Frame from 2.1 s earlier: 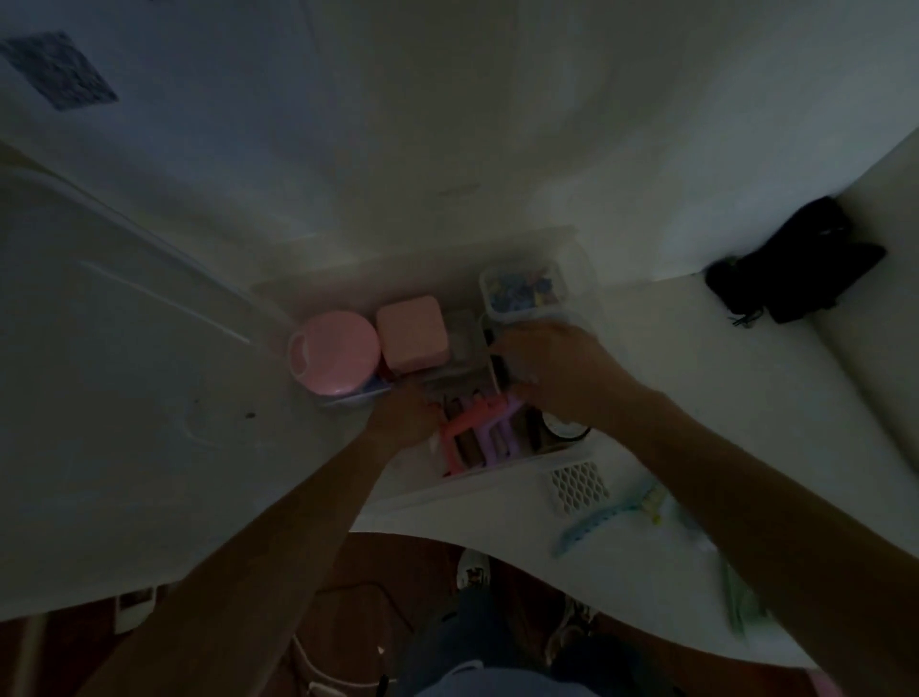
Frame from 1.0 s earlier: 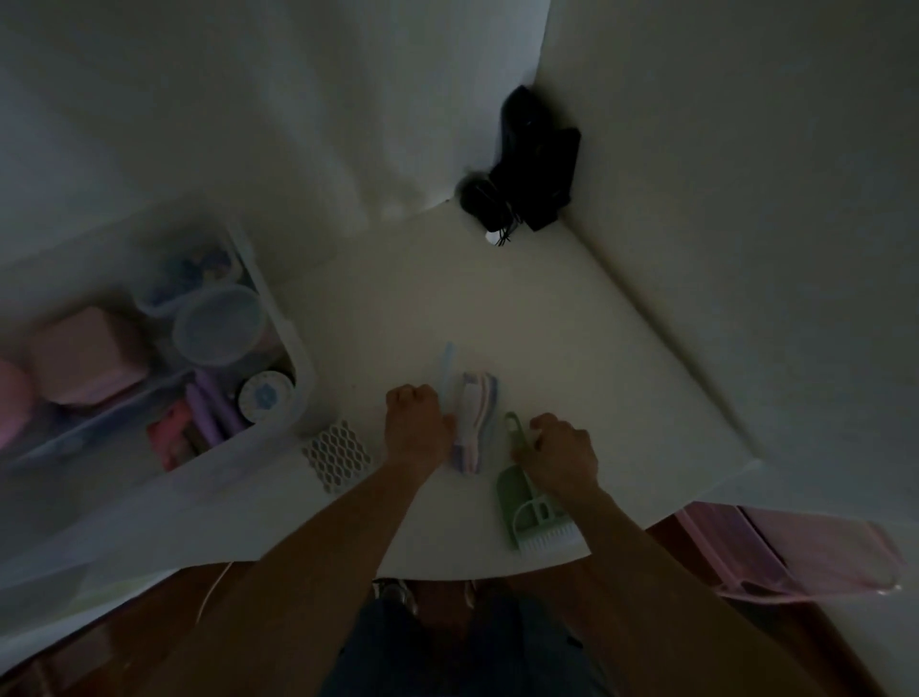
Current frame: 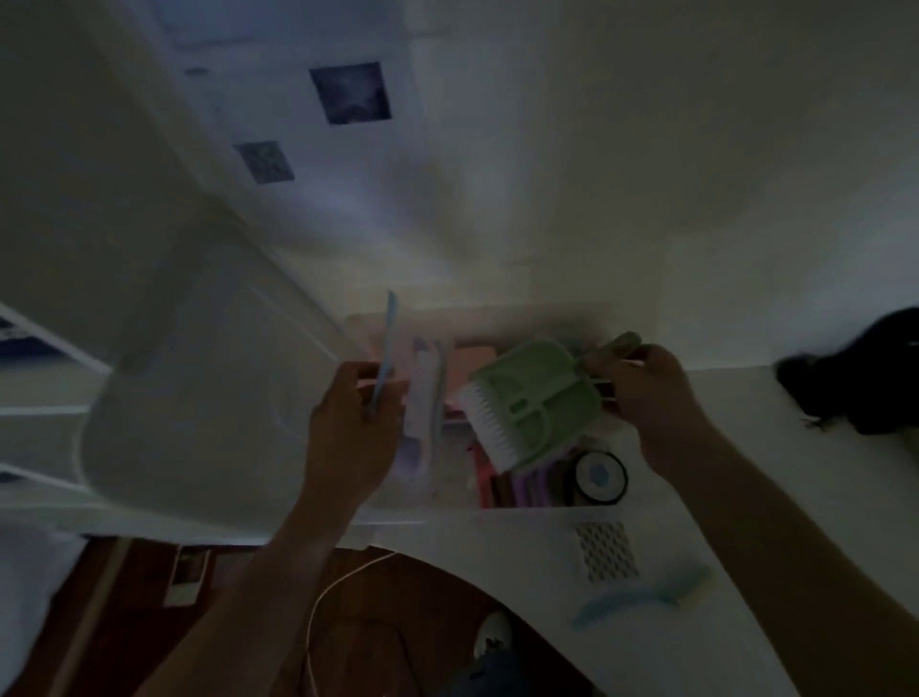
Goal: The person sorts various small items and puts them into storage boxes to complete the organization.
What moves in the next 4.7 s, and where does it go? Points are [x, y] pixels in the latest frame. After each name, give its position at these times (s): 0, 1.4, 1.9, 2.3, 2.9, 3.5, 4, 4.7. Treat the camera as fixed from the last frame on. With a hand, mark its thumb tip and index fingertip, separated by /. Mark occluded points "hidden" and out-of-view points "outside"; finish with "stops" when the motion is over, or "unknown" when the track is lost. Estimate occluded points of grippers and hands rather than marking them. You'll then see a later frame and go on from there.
green mini dustpan and brush set: [537, 401] [425, 476] stops
clear zip bag with pastel items: [414, 402] [371, 399] [458, 442] [468, 421] [457, 378] [444, 390] [476, 426] [476, 428]
left hand: [399, 382]/[391, 375] [358, 374]/[351, 371] [439, 440]/[450, 419] [417, 430]/[417, 417] [414, 375]/[403, 355] [403, 390]/[381, 389] [421, 441]/[420, 435] [414, 449]/[422, 435]
right hand: [588, 359]/[588, 377] [472, 437]/[474, 433] [485, 444]/[492, 423] [495, 419]/[514, 417] [510, 375]/[517, 373] [495, 390]/[501, 384] [523, 421]/[521, 398] [537, 466]/[530, 445]

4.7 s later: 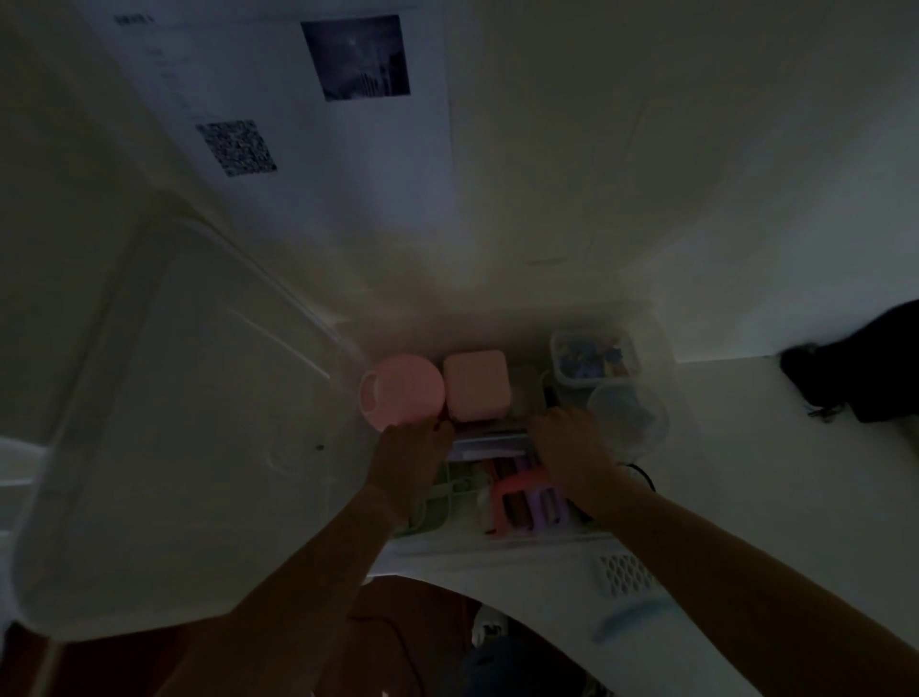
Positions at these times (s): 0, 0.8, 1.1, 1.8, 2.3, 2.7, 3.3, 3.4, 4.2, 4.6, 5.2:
blue long-handled brush: [639, 614] [639, 614] [639, 614] [677, 586] [783, 510] [545, 440] [434, 536] [431, 535] [434, 530] [469, 529] [469, 529]
white lattice holder: [625, 573] [625, 573] [625, 573] [631, 565] [727, 589] [425, 447] [394, 435] [394, 435] [392, 429] [401, 424] [467, 434]
left hand: [422, 472]/[432, 457] [540, 479]/[527, 442] [709, 565]/[693, 542] [640, 598]/[608, 542] [769, 634]/[691, 578] [446, 492]/[404, 407] [399, 475]/[366, 408] [399, 477]/[367, 410] [403, 475]/[364, 406] [405, 473]/[378, 393] [450, 474]/[433, 412]
right hand: [559, 484]/[552, 463] [620, 486]/[617, 461] [830, 576]/[839, 554] [679, 592]/[683, 630] [801, 547]/[783, 541] [560, 456]/[557, 463] [455, 510]/[451, 502] [453, 515]/[456, 517] [458, 508]/[455, 496] [487, 413]/[482, 409] [489, 446]/[489, 447]

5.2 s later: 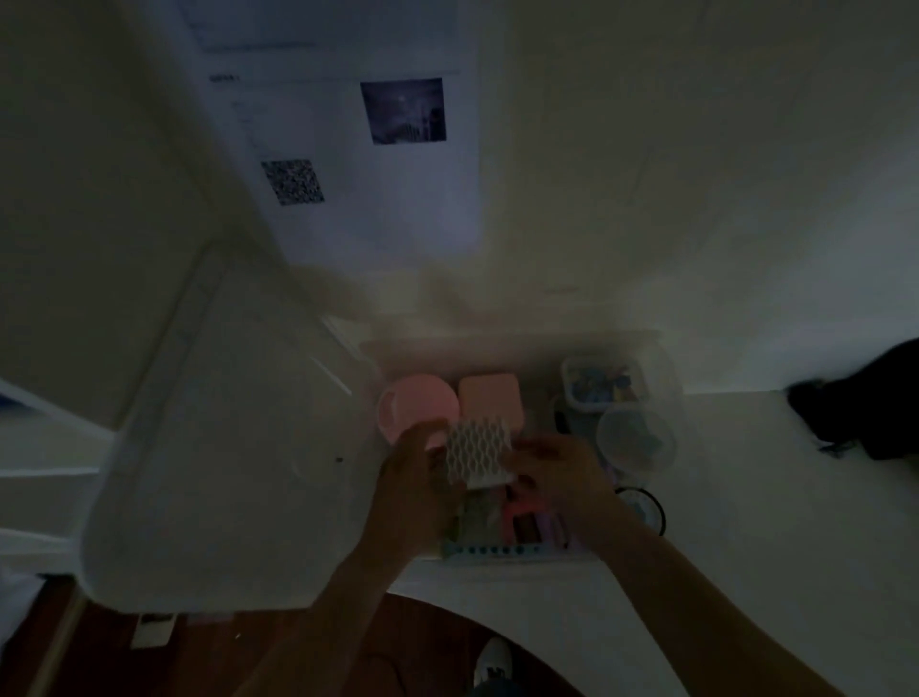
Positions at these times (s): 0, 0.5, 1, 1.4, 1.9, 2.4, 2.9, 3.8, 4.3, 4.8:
white lattice holder: [480, 453] [495, 403] [667, 450] [667, 450] [667, 450] [667, 450] [667, 450] hidden hidden hidden
large clear storage box: [520, 453] [520, 453] [520, 453] [546, 467] [709, 527] [705, 528] [691, 658] stops
translucent box lid with handle: [230, 446] [230, 446] [230, 446] [230, 446] [230, 446] [230, 446] [230, 446] [502, 559] [626, 490] [663, 495]
left hand: [465, 487]/[450, 427] [462, 468]/[466, 442] [373, 448]/[373, 405] [384, 484]/[385, 419] [525, 473]/[535, 419] [563, 479]/[538, 434] [207, 419]/[202, 363] [800, 589]/[744, 517] [533, 457]/[512, 420] [551, 455]/[539, 413]
right hand: [503, 462]/[503, 463] [524, 407]/[519, 419] [706, 410]/[719, 395] [725, 459]/[718, 473] outside [879, 592]/[864, 560] [611, 477]/[594, 424] [681, 455]/[646, 442] outside outside

